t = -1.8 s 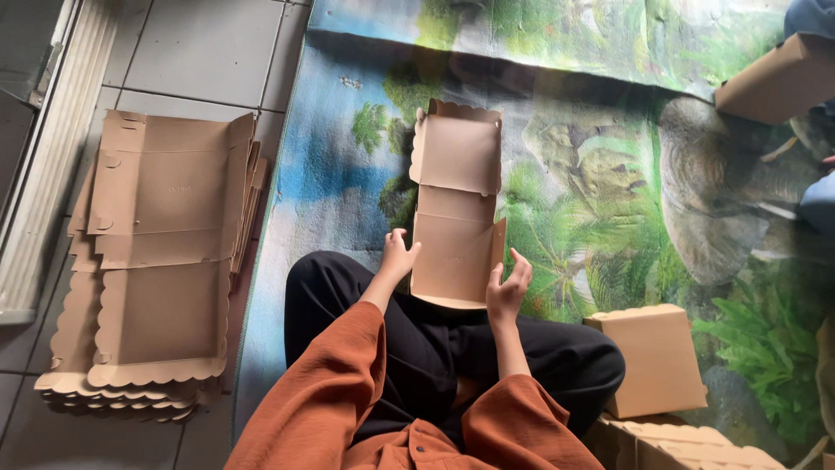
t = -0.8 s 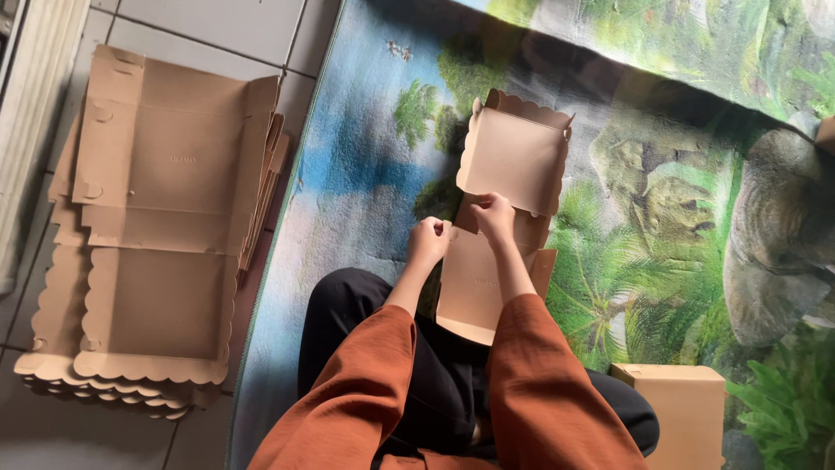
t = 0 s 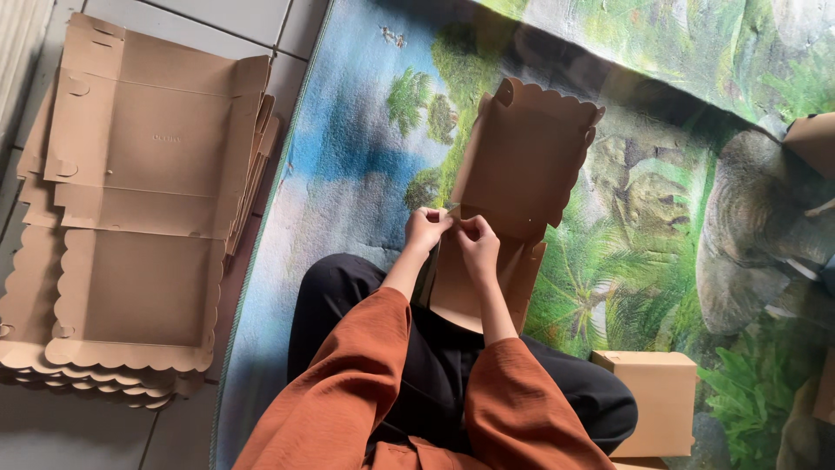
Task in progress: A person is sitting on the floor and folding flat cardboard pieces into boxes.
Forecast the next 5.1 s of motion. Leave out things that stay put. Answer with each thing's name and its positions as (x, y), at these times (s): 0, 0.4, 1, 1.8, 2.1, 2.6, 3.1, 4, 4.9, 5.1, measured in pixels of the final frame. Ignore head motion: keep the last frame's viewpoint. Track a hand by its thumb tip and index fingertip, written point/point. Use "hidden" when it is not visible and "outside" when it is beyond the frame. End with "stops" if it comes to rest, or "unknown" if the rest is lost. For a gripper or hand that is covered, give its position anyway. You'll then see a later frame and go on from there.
left hand: (455, 219)/(441, 215) (459, 222)/(445, 217) (460, 224)/(449, 221) (461, 229)/(449, 225) (462, 229)/(448, 226) (462, 228)/(450, 227) (458, 227)/(449, 227) (457, 236)/(447, 229) (459, 231)/(435, 218) (449, 233)/(442, 231)
right hand: (456, 228)/(459, 222) (458, 230)/(462, 229) (460, 228)/(464, 221) (465, 227)/(465, 222) (462, 231)/(461, 224) (461, 225)/(465, 222) (461, 225)/(459, 231) (457, 228)/(456, 234) (450, 237)/(448, 238) (485, 253)/(480, 251)

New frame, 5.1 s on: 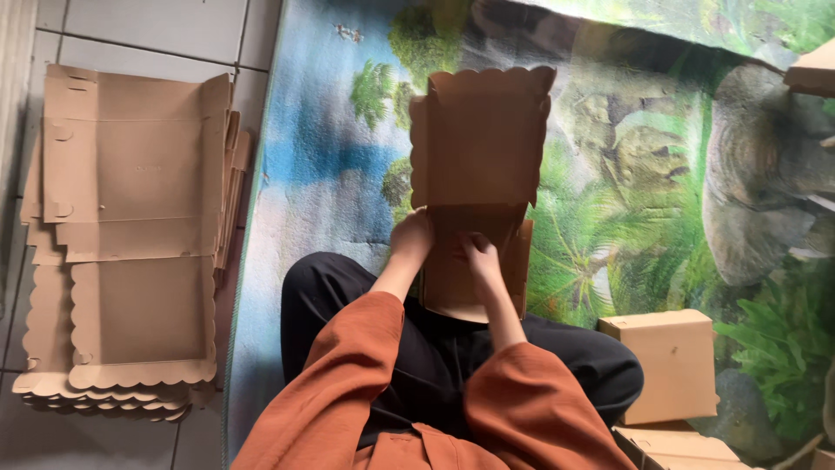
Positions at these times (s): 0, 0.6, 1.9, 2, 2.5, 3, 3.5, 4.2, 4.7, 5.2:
brown cardboard box with scalloped edges: (478, 197) (476, 202) (474, 210) (475, 212) (473, 209) (480, 217) (472, 201) (471, 201) (471, 204) (476, 208)
left hand: (430, 220)/(424, 219) (437, 240)/(413, 220) (437, 314)/(439, 311) (435, 315)/(437, 313) (432, 317)/(437, 314) (466, 301)/(469, 284) (519, 238)/(509, 221) (508, 242)/(504, 238) (511, 246)/(512, 241) (506, 253)/(512, 250)
right hand: (465, 235)/(461, 234) (529, 258)/(534, 252) (502, 304)/(511, 303) (499, 313)/(506, 313) (503, 307)/(500, 306) (511, 279)/(520, 281) (517, 240)/(519, 242) (514, 237)/(511, 241) (510, 238)/(509, 244) (506, 242)/(509, 248)

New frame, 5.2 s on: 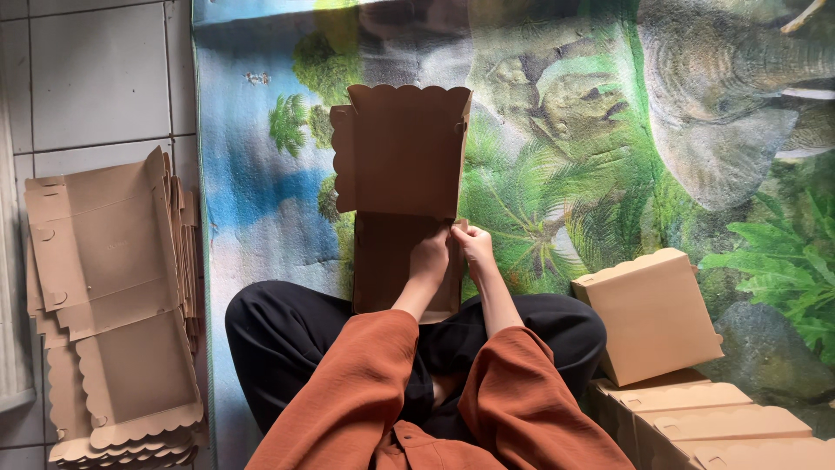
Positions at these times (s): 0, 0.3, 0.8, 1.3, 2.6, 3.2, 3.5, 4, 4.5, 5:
left hand: (444, 241)/(451, 237) (448, 241)/(450, 240) (447, 242)/(447, 240) (448, 242)/(447, 239) (439, 229)/(437, 226) (433, 230)/(434, 230) (428, 232)/(425, 230) (358, 257)/(333, 245) (371, 266)/(350, 247) (358, 293)/(345, 271)
right hand: (447, 230)/(453, 235) (446, 228)/(453, 232) (453, 231)/(459, 234) (450, 231)/(457, 234) (447, 225)/(456, 229) (443, 234)/(454, 239) (444, 234)/(451, 233) (441, 238)/(454, 238) (448, 265)/(467, 253) (447, 284)/(468, 265)

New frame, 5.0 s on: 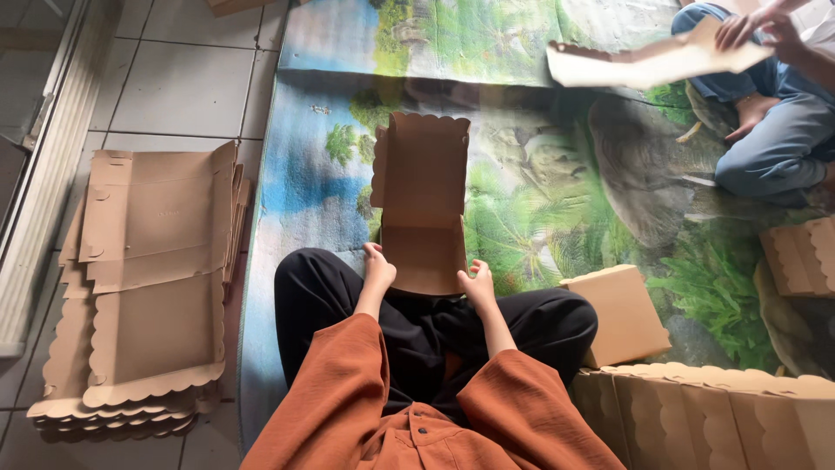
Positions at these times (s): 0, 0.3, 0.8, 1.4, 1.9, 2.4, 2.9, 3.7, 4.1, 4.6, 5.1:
brown cardboard box with scalloped edges: (423, 209) (422, 208) (424, 206) (430, 206) (434, 204) (447, 235) (449, 241) (438, 226) (431, 216) (436, 211) (444, 213)
left hand: (385, 269)/(378, 249) (390, 274)/(401, 266) (390, 273)/(402, 265) (396, 281)/(405, 268) (404, 267)/(404, 253) (399, 267)/(402, 244) (403, 241)/(405, 245) (442, 270)/(437, 282) (440, 273)/(430, 261) (448, 273)/(435, 257) (438, 263)/(442, 258)
right hand: (458, 273)/(474, 262) (468, 267)/(479, 257) (473, 267)/(481, 258) (476, 198)/(483, 192) (478, 185)/(478, 171) (492, 211)/(485, 206) (501, 237)/(509, 219) (459, 271)/(462, 263) (453, 267)/(452, 258) (453, 264)/(457, 257) (459, 267)/(464, 260)

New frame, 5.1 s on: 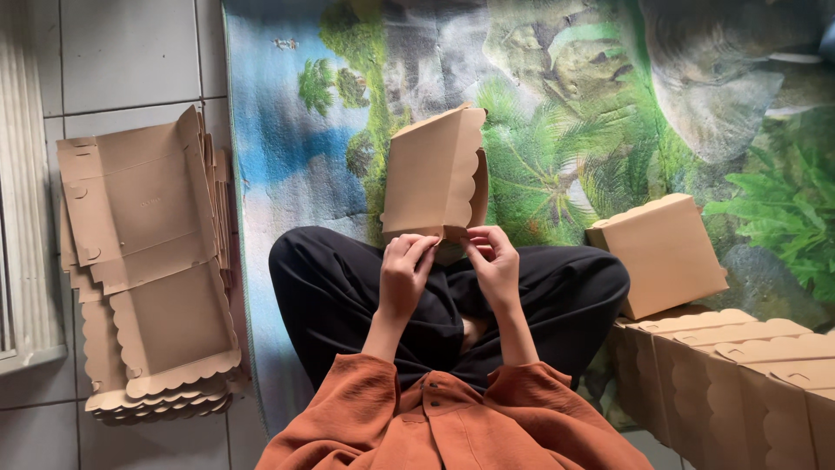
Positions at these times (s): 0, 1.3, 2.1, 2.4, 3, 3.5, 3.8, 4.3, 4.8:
left hand: (433, 245)/(437, 240) (432, 244)/(428, 244) (434, 242)/(428, 237) (434, 241)/(427, 237) (431, 243)/(406, 241) (432, 237)/(426, 233) (434, 233)/(432, 228) (438, 230)/(436, 225) (438, 226)/(437, 222)
right hand: (461, 241)/(467, 232) (444, 251)/(447, 244) (447, 244)/(446, 237) (442, 240)/(448, 241) (437, 227)/(454, 231) (441, 234)/(448, 233) (440, 235)/(448, 230) (448, 229)/(453, 224) (450, 223)/(453, 217)

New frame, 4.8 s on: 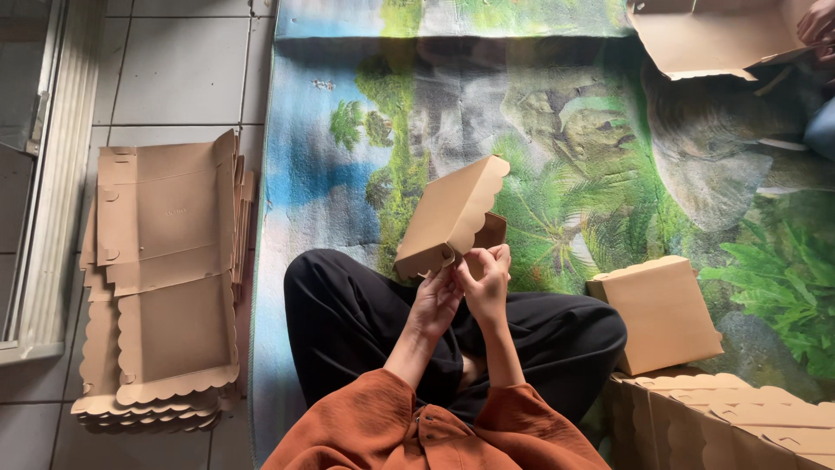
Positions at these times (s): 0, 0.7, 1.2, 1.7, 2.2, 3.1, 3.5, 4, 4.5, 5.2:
brown cardboard box with scalloped edges: (453, 217) (446, 217) (452, 226) (451, 231) (449, 232) (448, 232) (448, 231) (448, 231) (458, 236) (457, 244)
left hand: (449, 265)/(448, 261) (450, 257)/(448, 260) (468, 268)/(459, 270) (460, 267)/(455, 270) (456, 270)/(452, 272) (457, 274)/(453, 281) (455, 270)/(452, 277) (455, 272)/(451, 279) (443, 276)/(443, 279) (419, 264)/(425, 261)
right hand: (460, 263)/(464, 258) (457, 268)/(462, 252) (468, 269)/(484, 248) (462, 277)/(488, 258) (455, 284)/(464, 276) (455, 278)/(461, 279) (455, 279)/(460, 278) (451, 282)/(465, 277) (449, 299)/(464, 287) (512, 266)/(538, 225)

